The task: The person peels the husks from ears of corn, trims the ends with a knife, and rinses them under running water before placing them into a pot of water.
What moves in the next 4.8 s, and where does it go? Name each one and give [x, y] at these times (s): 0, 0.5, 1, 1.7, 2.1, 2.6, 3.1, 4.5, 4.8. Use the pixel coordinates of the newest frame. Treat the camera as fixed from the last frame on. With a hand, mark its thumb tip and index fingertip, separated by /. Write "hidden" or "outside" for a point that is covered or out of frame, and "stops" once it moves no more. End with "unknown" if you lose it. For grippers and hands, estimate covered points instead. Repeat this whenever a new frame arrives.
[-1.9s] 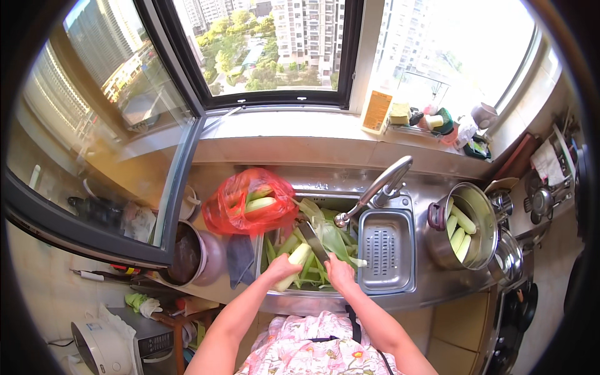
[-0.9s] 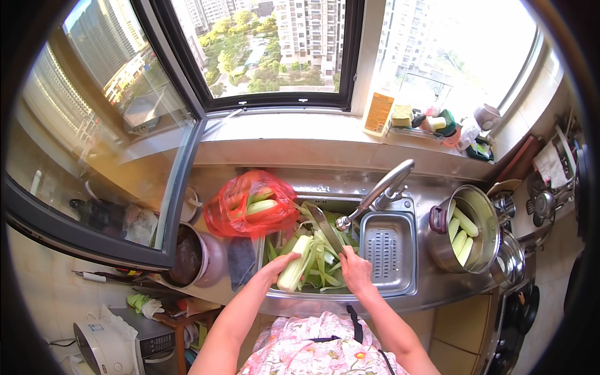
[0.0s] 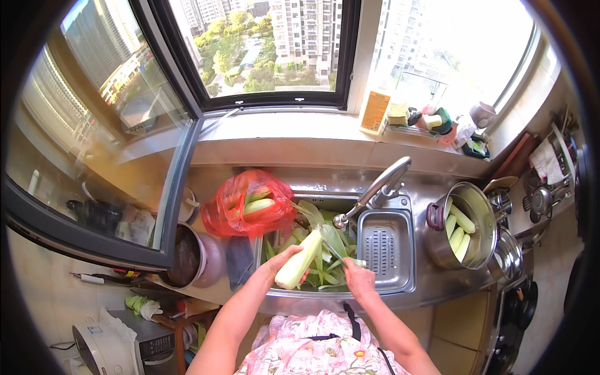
pale ear of corn: [298, 260] [311, 251] [320, 247] [321, 245] [314, 245] [309, 239] [333, 237] [330, 240] [328, 235]
cleaver with wooden handle: [334, 251] [388, 270] [390, 272] [391, 266] stops
left hand: [300, 246]/[314, 261] [309, 238]/[319, 245] [316, 235]/[325, 240] [319, 239]/[320, 239] [305, 238]/[312, 237] [299, 232]/[311, 230] [323, 229]/[325, 233] [326, 223]/[326, 229] [311, 217]/[312, 222]
right hand: [346, 270]/[346, 261] [399, 289]/[399, 279] [396, 290]/[398, 280] [331, 246]/[333, 247] [339, 240]/[333, 245] [333, 245]/[340, 240] [345, 245]/[336, 251] [333, 237]/[336, 238] [335, 236]/[334, 238]

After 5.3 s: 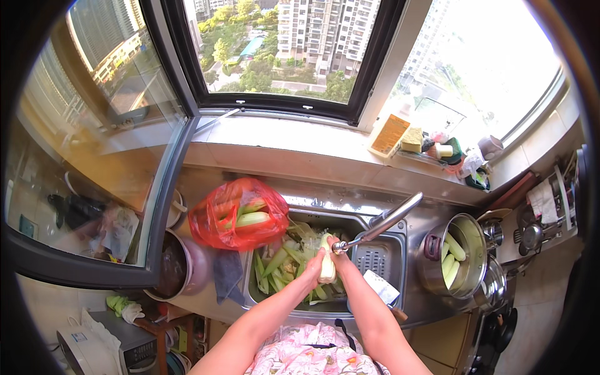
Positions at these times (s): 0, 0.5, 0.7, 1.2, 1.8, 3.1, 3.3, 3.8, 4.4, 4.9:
pale ear of corn: [327, 260] [330, 247] [334, 249] [326, 247] [324, 243] stops
left hand: [322, 248]/[331, 258] [338, 241]/[340, 248] [340, 246]/[340, 251] [326, 242]/[333, 249] [322, 243]/[326, 250] [316, 245]/[312, 250] [313, 246]/[311, 251] [304, 258]/[310, 255] [296, 261]/[307, 266] [313, 245]/[311, 251]
right hand: [329, 237]/[326, 235] [350, 256]/[363, 241] [357, 239]/[361, 235] [334, 240]/[341, 236] [327, 251]/[333, 253] [324, 252]/[333, 252] [325, 252]/[334, 252] [330, 250]/[328, 252] [338, 247]/[330, 248] [329, 247]/[329, 248]

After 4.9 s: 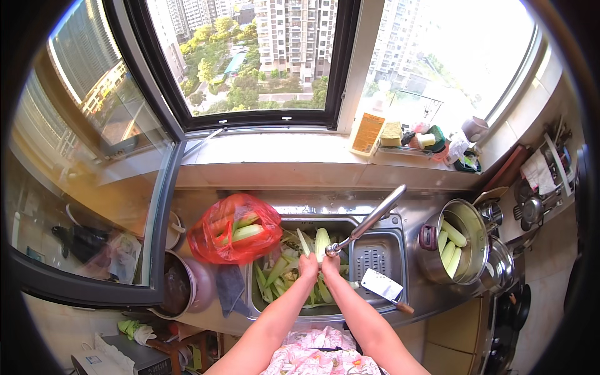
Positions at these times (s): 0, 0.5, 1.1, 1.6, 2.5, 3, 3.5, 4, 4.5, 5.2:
pale ear of corn: [322, 245] [322, 247] [331, 264] [315, 253] [323, 245] [324, 258] [324, 263] [350, 273] [386, 272] [462, 250]
chrome gooseneck faucet: [373, 216] [373, 216] [373, 216] [373, 216] [373, 216] [371, 207] [380, 199] stops
left hand: [311, 251]/[310, 258] [311, 267]/[310, 276] [319, 233]/[324, 239] [310, 247]/[322, 253] [318, 238]/[329, 247] [321, 248]/[326, 254] [318, 254]/[326, 256] [312, 253]/[312, 258] [339, 257]/[342, 258] [381, 263]/[381, 261]
right hand: [327, 251]/[327, 253] [327, 252]/[330, 251] [333, 273]/[339, 259] [322, 265]/[326, 256] [326, 250]/[328, 243] [389, 215]/[399, 211] [344, 250]/[346, 244] [347, 276]/[352, 260] [388, 279]/[386, 266] [453, 259]/[463, 252]

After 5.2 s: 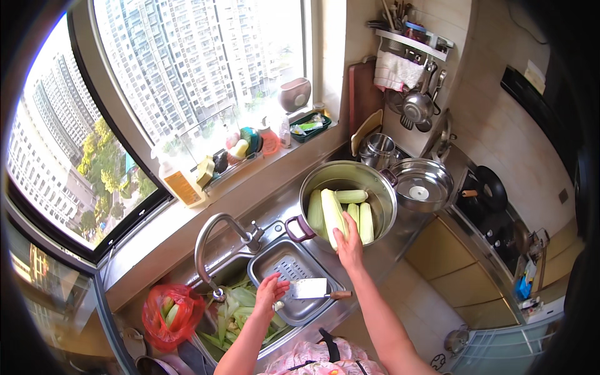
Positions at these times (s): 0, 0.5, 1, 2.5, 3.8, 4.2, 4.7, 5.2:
ear of corn with green husk: [172, 314] [172, 314] [172, 314] [177, 317] [214, 327] [245, 328] [231, 331] [228, 335]
cleaver with wooden handle: [312, 289] [312, 289] [312, 289] [312, 289] [312, 289] [312, 289] [314, 283] [257, 318]
left hand: [276, 277]/[280, 274] [332, 252]/[331, 238] [326, 260]/[326, 252] [184, 319]/[175, 305] [208, 331]/[196, 329] [249, 338]/[245, 334] [239, 339]/[234, 336] [238, 345]/[226, 344]
right hand: [337, 230]/[347, 214] [325, 232]/[332, 216] [348, 249]/[353, 242] [255, 311]/[252, 305] [234, 307]/[234, 314] [260, 306]/[268, 304] [336, 288]/[332, 275] [282, 321]/[274, 316]

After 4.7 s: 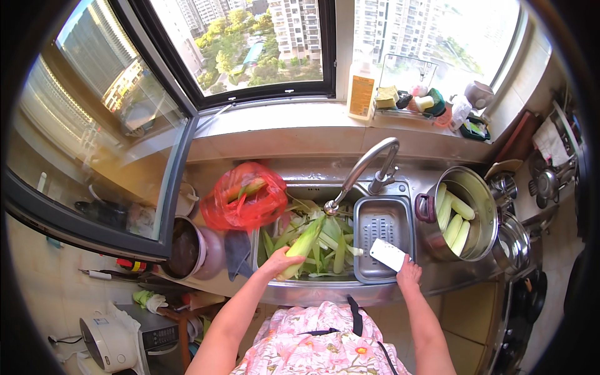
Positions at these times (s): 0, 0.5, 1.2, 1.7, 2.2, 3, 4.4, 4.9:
ear of corn with green husk: [301, 247] [292, 249] [285, 260] [290, 253] [289, 258] [280, 253] [280, 264] [287, 248]
cleaver with wooden handle: [389, 255] [339, 252] [315, 237] [321, 239] [307, 218] [307, 220] [299, 213] [306, 217]
left hand: [303, 259]/[295, 253] [296, 263]/[281, 255] [293, 262]/[286, 263] [291, 251]/[299, 263] [292, 258]/[299, 266] [278, 248]/[296, 256] [284, 269]/[291, 271] [295, 266]/[288, 254]
right hand: [402, 272]/[409, 259] [360, 268]/[357, 259] [326, 252]/[331, 250] [330, 251]/[334, 249] [325, 241]/[327, 236] [323, 244]/[325, 239] [310, 236]/[312, 229] [327, 242]/[326, 233]

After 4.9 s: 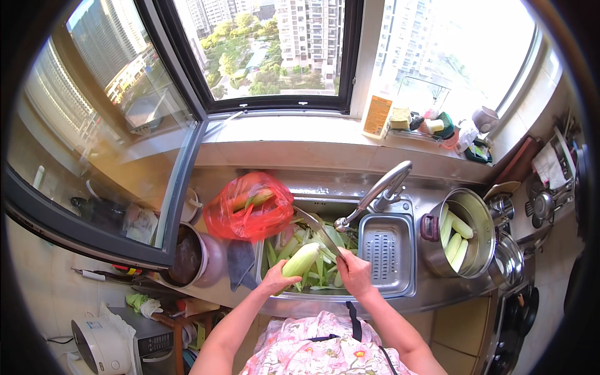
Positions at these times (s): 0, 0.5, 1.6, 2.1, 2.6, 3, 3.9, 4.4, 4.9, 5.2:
ear of corn with green husk: [299, 262] [308, 261] [301, 251] [314, 250] [322, 254] [312, 248] [294, 227] [308, 233] [317, 248] [316, 241]
cleaver with wooden handle: [320, 232] [317, 233] [387, 269] [392, 272] stops
left hand: [300, 279]/[293, 266] [304, 277]/[294, 257] [297, 251]/[304, 254] [302, 245]/[319, 253] [310, 249]/[326, 256] [305, 246]/[312, 243] [284, 228]/[296, 224] [299, 237]/[302, 236] [283, 244]/[273, 239] [311, 237]/[315, 240]
right hand: [338, 258]/[338, 249] [331, 254]/[335, 252] [393, 291]/[396, 281] [397, 293]/[399, 282] [340, 244]/[340, 244] [323, 239]/[323, 238] [310, 247]/[323, 232] [305, 253]/[321, 233] [320, 269]/[332, 246] [318, 264]/[332, 241]

